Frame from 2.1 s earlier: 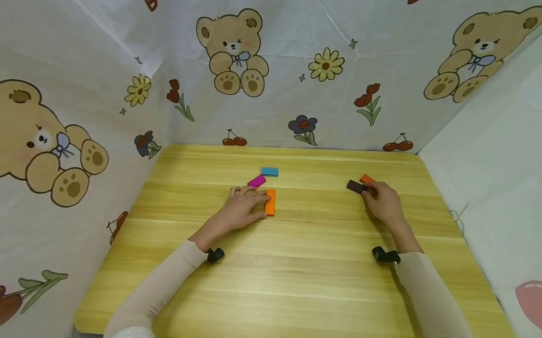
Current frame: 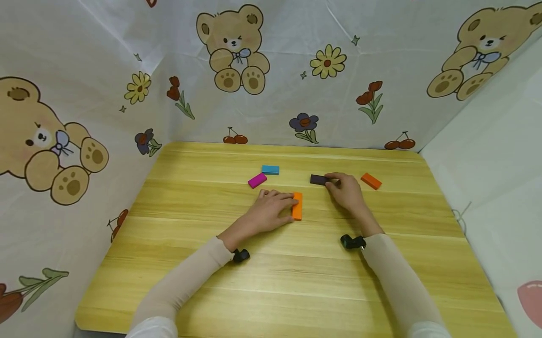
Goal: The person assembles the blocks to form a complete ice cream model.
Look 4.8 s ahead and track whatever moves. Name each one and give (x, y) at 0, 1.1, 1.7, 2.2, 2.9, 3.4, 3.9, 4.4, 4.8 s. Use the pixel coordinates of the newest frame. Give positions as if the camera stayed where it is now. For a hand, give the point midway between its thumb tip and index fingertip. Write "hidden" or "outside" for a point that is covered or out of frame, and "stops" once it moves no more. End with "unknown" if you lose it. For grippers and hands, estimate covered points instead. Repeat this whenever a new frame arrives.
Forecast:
dark purple block: (319, 179) (306, 179) (305, 180) (305, 179) (305, 184) (304, 188) stops
left hand: (300, 211) (308, 203) (304, 177) (305, 178) (304, 183) (304, 186) (303, 189) (306, 191) (309, 203)
right hand: (330, 179) (315, 178) (316, 178) (316, 178) (315, 184) (314, 187) stops

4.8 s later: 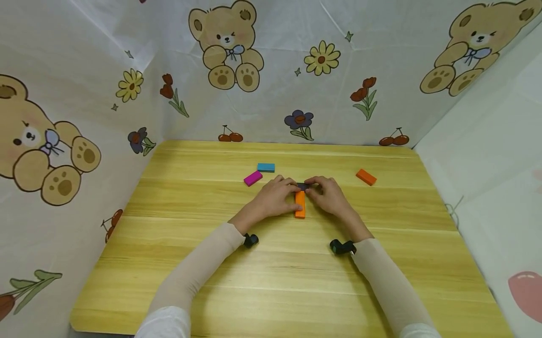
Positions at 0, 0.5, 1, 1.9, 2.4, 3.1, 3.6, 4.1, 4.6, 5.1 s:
short red-orange block: (366, 177) (366, 177) (366, 177) (363, 176) (361, 176) (343, 173) (334, 172) (328, 172) (324, 172) (317, 171)
right hand: (310, 186) (344, 177) (378, 176) (376, 175) (375, 174) (355, 171) (346, 170) (340, 170) (335, 169) (328, 168)

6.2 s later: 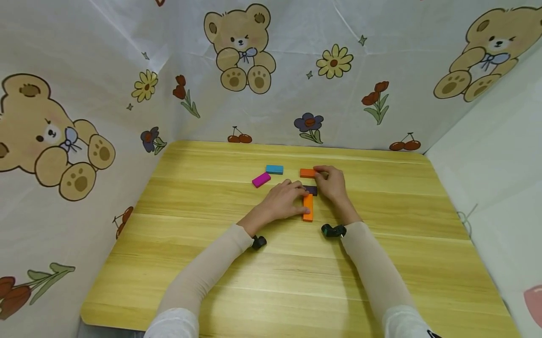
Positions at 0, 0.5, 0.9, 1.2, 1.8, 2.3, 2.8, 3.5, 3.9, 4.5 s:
left hand: (313, 204) (314, 204) (314, 204) (313, 204) (313, 204) (313, 204) (314, 204) (280, 179) (271, 166) (273, 166)
right hand: (319, 170) (319, 172) (319, 174) (319, 175) (319, 179) (317, 181) (312, 194) stops

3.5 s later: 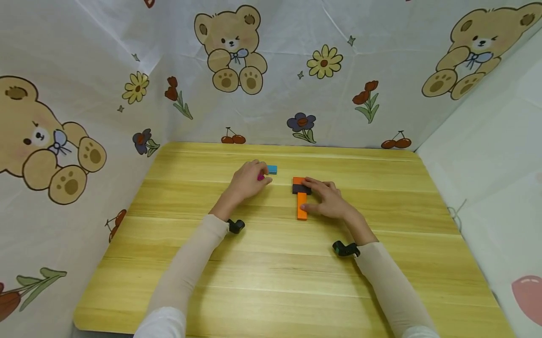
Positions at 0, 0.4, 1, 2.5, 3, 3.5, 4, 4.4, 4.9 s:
light blue block: (270, 170) (270, 170) (269, 169) (277, 169) (283, 168) (289, 169) (297, 170) (303, 169) (302, 171)
left hand: (273, 178) (265, 166) (266, 166) (274, 166) (280, 165) (287, 165) (295, 166) (300, 167) (302, 167)

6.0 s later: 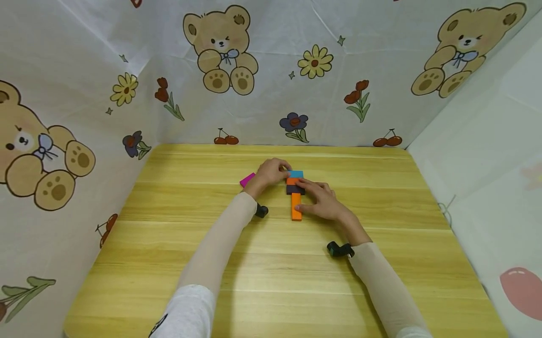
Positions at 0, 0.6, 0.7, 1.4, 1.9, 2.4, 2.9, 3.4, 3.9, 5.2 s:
magenta block: (247, 180) (247, 180) (247, 180) (247, 180) (250, 180) (250, 178) (251, 175) (254, 171) (259, 167) (271, 163)
left hand: (294, 172) (285, 170) (280, 168) (251, 171) (249, 179) (249, 178) (250, 174) (254, 170) (258, 167) (269, 161)

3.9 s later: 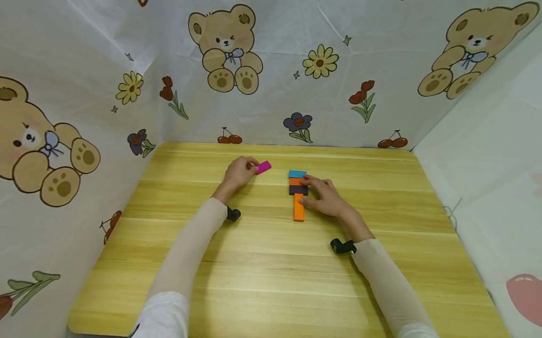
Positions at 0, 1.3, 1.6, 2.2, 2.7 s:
magenta block: (263, 167) (275, 163) (278, 163) (286, 162) (294, 162)
left hand: (261, 166) (273, 161) (275, 160) (284, 159) (292, 159)

